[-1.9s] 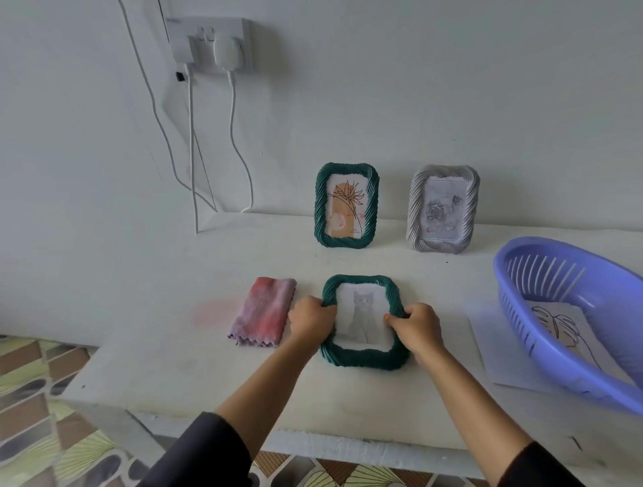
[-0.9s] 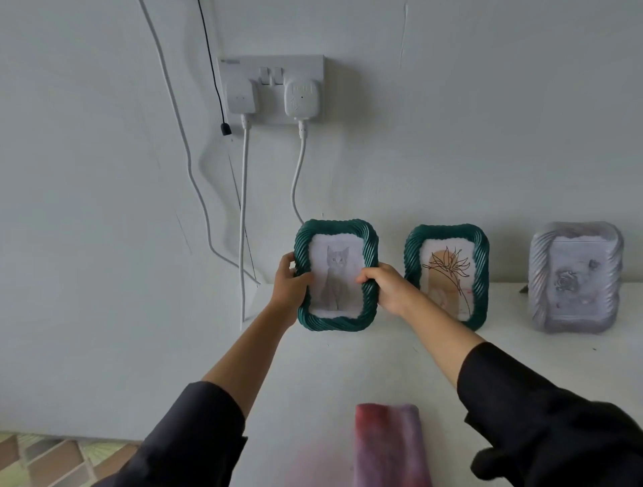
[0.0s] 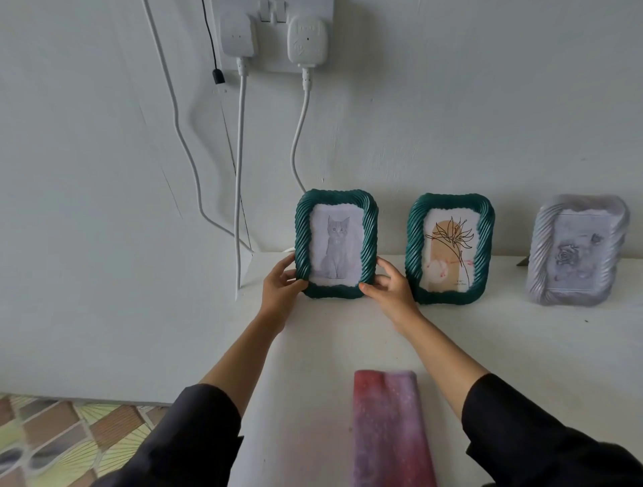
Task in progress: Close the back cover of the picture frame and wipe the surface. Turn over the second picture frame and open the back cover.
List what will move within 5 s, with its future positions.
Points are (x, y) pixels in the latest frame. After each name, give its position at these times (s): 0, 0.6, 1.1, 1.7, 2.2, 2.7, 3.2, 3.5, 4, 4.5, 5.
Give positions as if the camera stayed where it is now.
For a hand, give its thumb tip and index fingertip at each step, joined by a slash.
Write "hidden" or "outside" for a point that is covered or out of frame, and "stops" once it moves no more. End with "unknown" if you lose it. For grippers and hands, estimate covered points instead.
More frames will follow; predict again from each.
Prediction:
green rope-pattern picture frame: (450, 248) (450, 248) (450, 248) (456, 257) (532, 299) outside (561, 430) (555, 426) (534, 418) (531, 420) (553, 428)
brown cardboard back cover: hidden hidden hidden hidden hidden hidden (578, 439) (569, 433) (532, 416) (529, 419) (553, 426)
orange flower drawing paper: (450, 249) (450, 249) (450, 249) (455, 257) (528, 298) hidden hidden hidden hidden hidden hidden
left hand: (304, 288)/(299, 255) (305, 288)/(298, 256) (411, 263)/(418, 229) (410, 283)/(425, 239) (481, 309)/(487, 270) (559, 318)/(544, 307) (484, 385)/(475, 354) (486, 362)/(479, 353) (487, 354)/(481, 349) (490, 344)/(475, 337) (522, 412)/(509, 403)
right hand: (360, 286)/(371, 256) (361, 290)/(372, 261) (466, 268)/(471, 254) (494, 283)/(500, 235) (585, 327)/(592, 270) outside/(605, 359) (601, 455)/(574, 422) (592, 425)/(569, 408) (556, 360)/(546, 358) (548, 353)/(549, 358) (597, 425)/(580, 412)

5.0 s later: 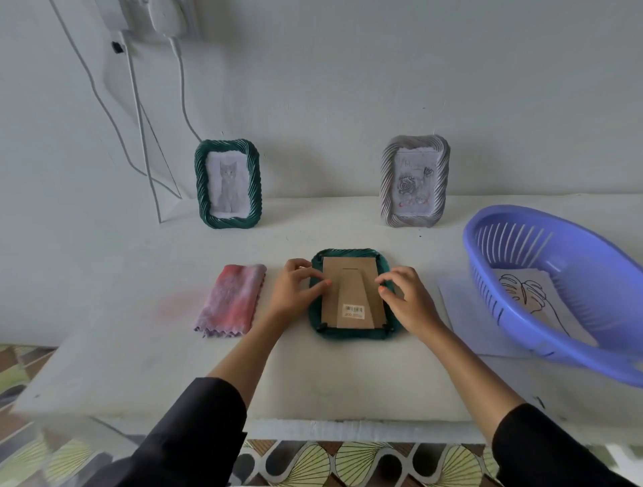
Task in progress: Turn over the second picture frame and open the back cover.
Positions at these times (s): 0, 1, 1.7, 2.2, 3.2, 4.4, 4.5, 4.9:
brown cardboard back cover: (353, 292) (350, 294) (354, 291) (354, 291) (357, 285) (281, 287) (281, 287) (288, 293)
left hand: (330, 283)/(328, 280) (330, 338)/(332, 327) (325, 275)/(324, 273) (326, 277)/(325, 278) (330, 278)/(334, 270) (255, 271)/(267, 259) (260, 265)/(269, 258) (272, 275)/(276, 277)
right hand: (381, 289)/(375, 284) (377, 343)/(379, 333) (371, 285)/(377, 267) (371, 286)/(377, 267) (379, 281)/(379, 267) (380, 285)/(373, 272) stops

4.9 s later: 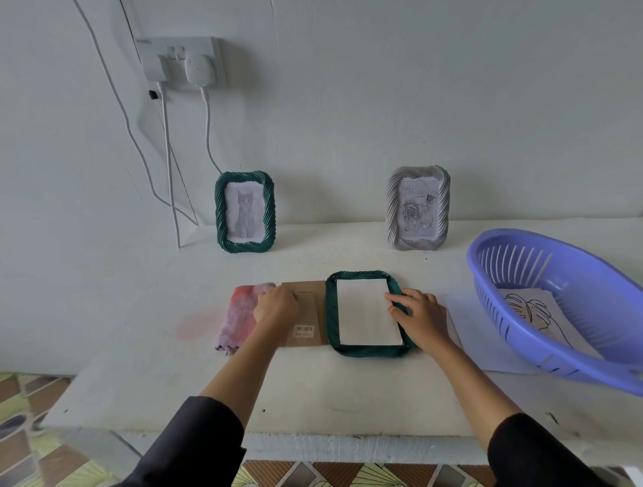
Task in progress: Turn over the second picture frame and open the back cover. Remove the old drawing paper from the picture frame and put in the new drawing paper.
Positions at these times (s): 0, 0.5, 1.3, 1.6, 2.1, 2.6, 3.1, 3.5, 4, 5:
orange flower drawing paper: (367, 312) (367, 312) (409, 281) (490, 324) (492, 332) (473, 345) (473, 345) (473, 345) (473, 345) hidden
monstera leaf drawing paper: (543, 320) (543, 320) (543, 320) (543, 320) (543, 320) (543, 320) (547, 320) (577, 298) (403, 277) (367, 310)
purple plastic basket: (563, 307) (563, 307) (577, 308) (600, 304) (601, 304) (579, 311) (567, 307) (561, 308) (567, 308) (567, 308)
left hand: (287, 296)/(290, 299) (348, 304)/(330, 293) (374, 281)/(374, 279) (442, 318)/(444, 312) (459, 322)/(462, 317) (486, 266)/(471, 257) (490, 287)/(486, 269) (505, 260)/(488, 255) (376, 271)/(377, 273) (345, 308)/(336, 296)
right hand: (392, 305)/(385, 293) (390, 306)/(384, 293) (494, 313)/(507, 309) (523, 298)/(551, 291) (506, 300)/(549, 295) (531, 299)/(561, 309) (584, 329)/(578, 310) (583, 286)/(591, 284) (407, 270)/(408, 261) (387, 306)/(389, 296)

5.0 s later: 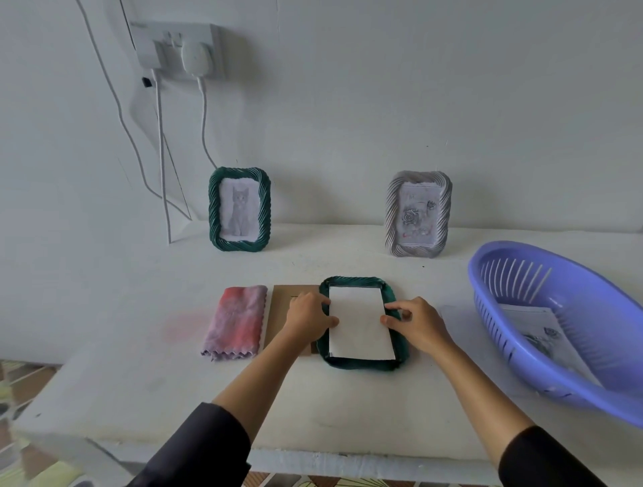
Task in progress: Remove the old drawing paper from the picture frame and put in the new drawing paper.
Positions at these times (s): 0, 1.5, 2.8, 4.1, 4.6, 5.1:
brown cardboard back cover: (284, 313) (302, 276) (363, 315) (360, 319) stops
monstera leaf drawing paper: (360, 322) (373, 338) (373, 338) hidden hidden hidden
left hand: (337, 316)/(329, 302) (302, 266)/(280, 234) (359, 305)/(345, 307) (329, 338)/(323, 331) (333, 349)/(323, 340) (330, 352)/(323, 341)
right hand: (381, 315)/(384, 304) (391, 294)/(391, 282) (385, 311)/(381, 300) (393, 341)/(396, 344) (390, 348)/(396, 349) (386, 344)/(393, 342)

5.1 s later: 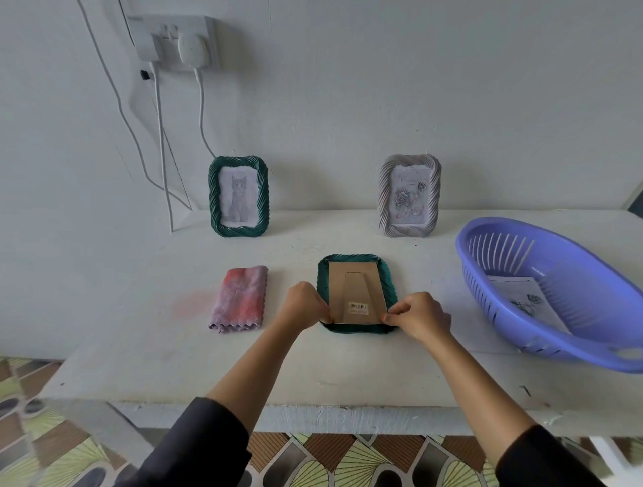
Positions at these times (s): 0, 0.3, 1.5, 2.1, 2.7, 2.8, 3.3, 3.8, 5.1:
left hand: (329, 323)/(323, 315) (334, 322)/(335, 313) (334, 322)/(337, 318) (334, 319)/(332, 319) (336, 309)/(335, 304) (333, 280)/(331, 279) (332, 260)/(329, 253) (333, 261)/(330, 254) (317, 279)/(326, 278)
right hand: (382, 314)/(388, 312) (382, 320)/(382, 306) (383, 319)/(384, 310) (379, 312)/(388, 318) (381, 316)/(387, 317) (382, 291)/(382, 292) (373, 262)/(374, 255) (376, 261)/(374, 263) (389, 295)/(385, 278)

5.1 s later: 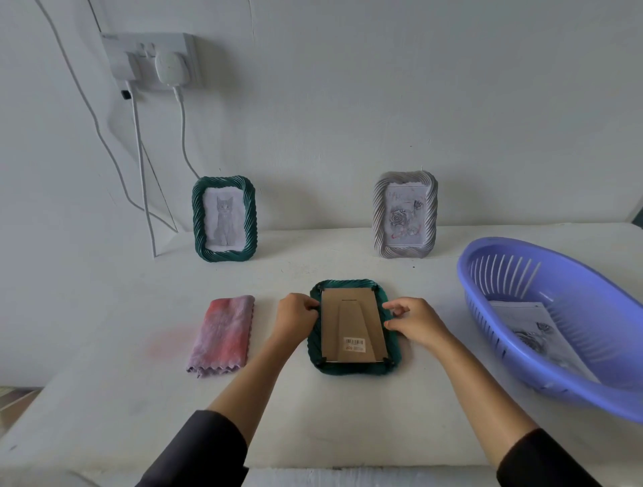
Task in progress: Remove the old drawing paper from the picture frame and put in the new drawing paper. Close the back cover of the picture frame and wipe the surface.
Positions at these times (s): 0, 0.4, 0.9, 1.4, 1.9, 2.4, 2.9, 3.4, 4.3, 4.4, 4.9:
green rope-pattern picture frame: (353, 326) (377, 310) (320, 318) (331, 333) (332, 332) (329, 337) (329, 334) (329, 335) (334, 334) (331, 334) (338, 344)
brown cardboard back cover: (353, 324) (376, 309) (312, 365) hidden hidden hidden hidden hidden hidden hidden hidden
monstera leaf drawing paper: hidden hidden (320, 315) (331, 328) (332, 327) (321, 337) (327, 319) (328, 328) (331, 330) (329, 330) hidden
pink and purple cloth: (223, 334) (223, 334) (223, 334) (223, 334) (226, 325) (344, 297) (341, 329) (350, 347) (354, 321) (340, 307) (326, 320)
left hand: (307, 309)/(318, 306) (326, 285)/(327, 279) (297, 294)/(285, 270) (296, 312)/(280, 289) (243, 314)/(226, 308) (301, 263)/(308, 262) (294, 308)/(293, 291) (294, 308)/(294, 292) (295, 308)/(295, 292) (293, 306)/(295, 294) (335, 303)/(318, 270)
right hand: (386, 325)/(382, 305) (400, 278)/(399, 264) (348, 300)/(338, 290) (361, 318)/(365, 295) (359, 315)/(365, 295) (340, 281)/(340, 276) (326, 346)/(320, 338) (361, 354)/(332, 347) (373, 315)/(343, 312) (351, 303)/(333, 296) (363, 269)/(310, 294)

